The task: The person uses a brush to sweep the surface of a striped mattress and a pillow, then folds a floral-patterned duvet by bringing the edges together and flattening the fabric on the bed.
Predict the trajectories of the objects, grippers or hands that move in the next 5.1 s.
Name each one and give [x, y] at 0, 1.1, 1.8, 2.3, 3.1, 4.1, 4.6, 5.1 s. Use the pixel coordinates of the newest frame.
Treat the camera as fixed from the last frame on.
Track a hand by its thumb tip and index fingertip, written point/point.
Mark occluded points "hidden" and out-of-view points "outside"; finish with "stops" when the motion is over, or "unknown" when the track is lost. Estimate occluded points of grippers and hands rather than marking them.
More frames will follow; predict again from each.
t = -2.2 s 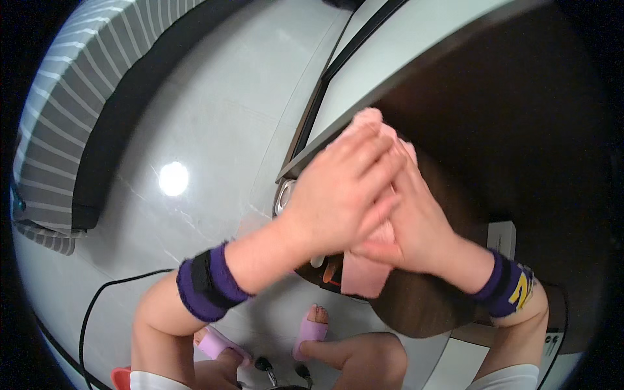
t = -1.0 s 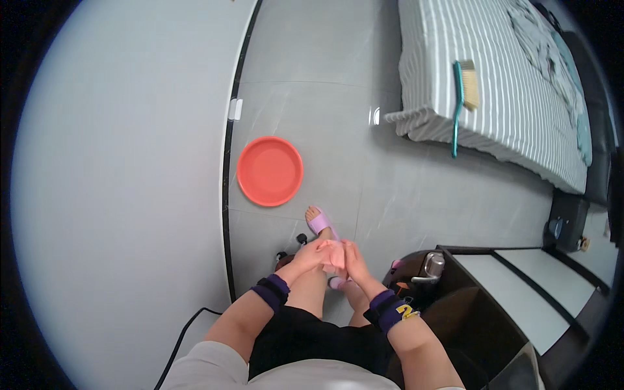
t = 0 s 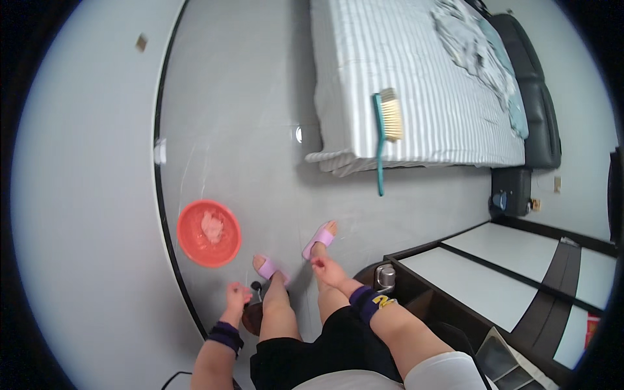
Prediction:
teal hand brush: [383, 130] [364, 111] [404, 100] [477, 140] [421, 108] [454, 97] [347, 38] [327, 58]
left hand: [243, 288]/[239, 284] [390, 154]/[385, 153] [419, 133]/[414, 135] [460, 148]/[454, 150] [401, 119]/[397, 124] [442, 98]/[436, 98] [407, 58]/[404, 61] [373, 78]/[373, 83]
right hand: [315, 266]/[314, 260] [402, 140]/[396, 134] [424, 116]/[419, 120] [479, 143]/[473, 144] [425, 114]/[416, 116] [450, 92]/[445, 94] [390, 55]/[385, 64] [366, 75]/[357, 75]

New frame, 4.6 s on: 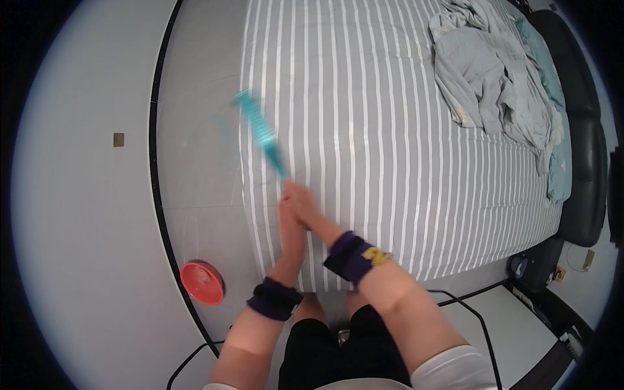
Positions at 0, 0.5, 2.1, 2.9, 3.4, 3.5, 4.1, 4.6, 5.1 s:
teal hand brush: [266, 141] [236, 188] [437, 283] [438, 249] [511, 217] [527, 242] [512, 205] [545, 253] [529, 192]
left hand: [313, 194]/[320, 188] [261, 234]/[274, 228] [428, 296]/[421, 299] [423, 258]/[417, 262] [496, 248]/[490, 242] [500, 265]/[494, 259] [509, 230]/[500, 231] [516, 261]/[510, 252] [517, 231]/[509, 224]
right hand: [302, 179]/[303, 186] [258, 225]/[256, 218] [423, 299]/[420, 295] [428, 272]/[421, 267] [491, 244]/[484, 245] [502, 263]/[495, 264] [502, 227]/[496, 228] [517, 265]/[514, 265] [518, 216]/[514, 216]

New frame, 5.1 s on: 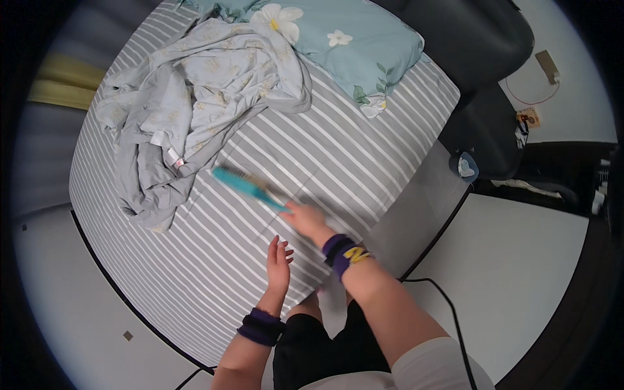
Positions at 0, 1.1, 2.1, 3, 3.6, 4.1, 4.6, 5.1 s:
teal hand brush: [252, 190] [311, 156] [312, 150] stops
teal floral pillow: [341, 41] [341, 41] [341, 41] [372, 22] [375, 72] [368, 70] [385, 25] [314, 63]
left hand: [282, 244]/[280, 236] [344, 210]/[334, 208] [357, 135]/[338, 137] [370, 136]/[368, 143] [368, 181]/[351, 178] [378, 166]/[344, 163] [391, 90]/[353, 88] [308, 93]/[264, 85]
right hand: [287, 213]/[294, 209] [366, 191]/[366, 185] [407, 81]/[402, 86] [440, 74]/[429, 76] [445, 126]/[448, 123] [428, 108]/[428, 113] [427, 106]/[412, 99] [347, 190]/[346, 182]

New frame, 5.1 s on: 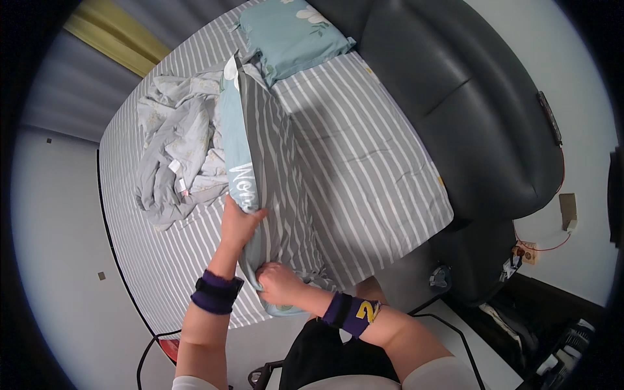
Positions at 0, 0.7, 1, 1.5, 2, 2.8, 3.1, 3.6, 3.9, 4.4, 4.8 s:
teal hand brush: [276, 236] [276, 236] [270, 239] [267, 242] [265, 255] [321, 128] [376, 221] [327, 155] [407, 261] [328, 209] [428, 289]
teal floral pillow: [271, 195] [195, 256] [211, 279] [205, 284] [207, 274] [245, 220] [250, 223] [266, 228] [254, 238] [260, 230] [254, 235]
left hand: [264, 213]/[238, 191] [200, 318]/[187, 301] [206, 312]/[199, 302] [199, 304]/[202, 300] [210, 297]/[209, 292] [278, 263]/[260, 254] [281, 263]/[264, 253] [279, 259]/[264, 249] [274, 262]/[258, 253] [273, 260]/[258, 248] [269, 262]/[255, 253]
right hand: [263, 291]/[266, 286] [309, 270]/[314, 263] [295, 276]/[299, 261] [296, 276]/[296, 271] [290, 272]/[290, 281] [333, 149]/[332, 152] [394, 260]/[391, 256] [336, 178]/[334, 183] [397, 280]/[395, 281] [335, 236]/[333, 236] [405, 298]/[406, 297]

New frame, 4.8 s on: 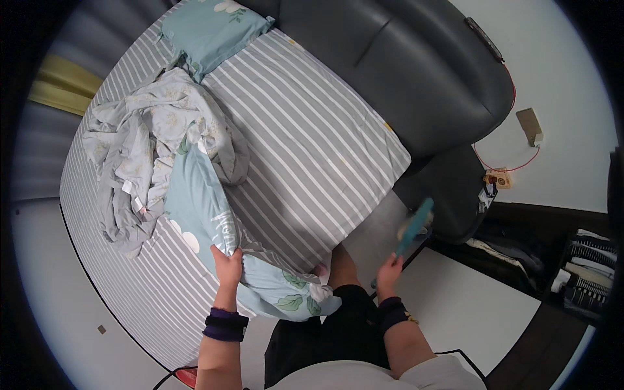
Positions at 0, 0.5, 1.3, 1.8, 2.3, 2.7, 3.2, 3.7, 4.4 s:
teal hand brush: [409, 234] [313, 160] [377, 158] [399, 174] [424, 177] [339, 111] [294, 277] [247, 219] [231, 299]
teal floral pillow: [215, 224] [218, 223] [215, 226] [267, 107] [309, 111] stops
left hand: [237, 248]/[222, 243] [238, 249]/[223, 246] [161, 239]/[155, 229] [263, 77]/[252, 79] [320, 184]/[302, 194] [321, 211]/[316, 213] [244, 285]/[241, 282] [214, 280]/[210, 277] [248, 309]/[257, 304]
right hand: [390, 251]/[391, 250] [327, 193]/[327, 187] [390, 195]/[390, 190] [410, 207]/[408, 202] [434, 216]/[432, 210] [370, 150]/[366, 139] [330, 278]/[319, 273] [277, 246]/[268, 236] [259, 300]/[255, 298]

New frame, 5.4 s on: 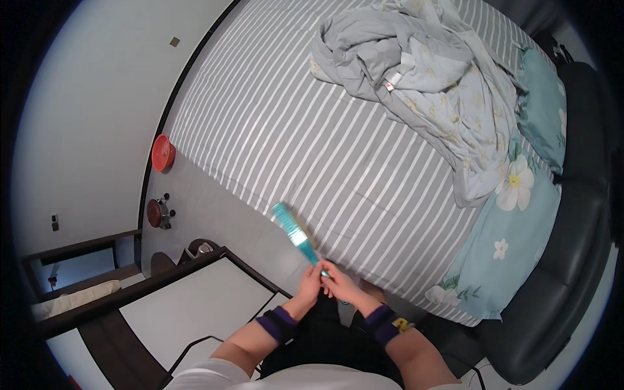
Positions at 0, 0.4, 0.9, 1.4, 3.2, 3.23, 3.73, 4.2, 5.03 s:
teal hand brush: [297, 237] [384, 194] [189, 165] [252, 126] [247, 86] stops
grey floral duvet: [424, 86] [424, 86] [424, 86] [424, 86] [416, 85] [417, 86] [423, 97] [402, 85] [400, 107]
left hand: [318, 263]/[326, 267] [373, 224]/[376, 225] [222, 182]/[224, 183] [251, 162]/[256, 161] [321, 77]/[323, 71] [320, 85]/[320, 80] [309, 155]/[305, 151] [225, 235]/[221, 227] [248, 180]/[262, 182]
right hand: [324, 277]/[321, 264] [367, 226]/[367, 225] [221, 189]/[223, 189] [248, 167]/[252, 169] [309, 146]/[323, 128] [310, 146]/[324, 128] [337, 146]/[339, 147] [313, 162]/[319, 159] [237, 239]/[246, 213]

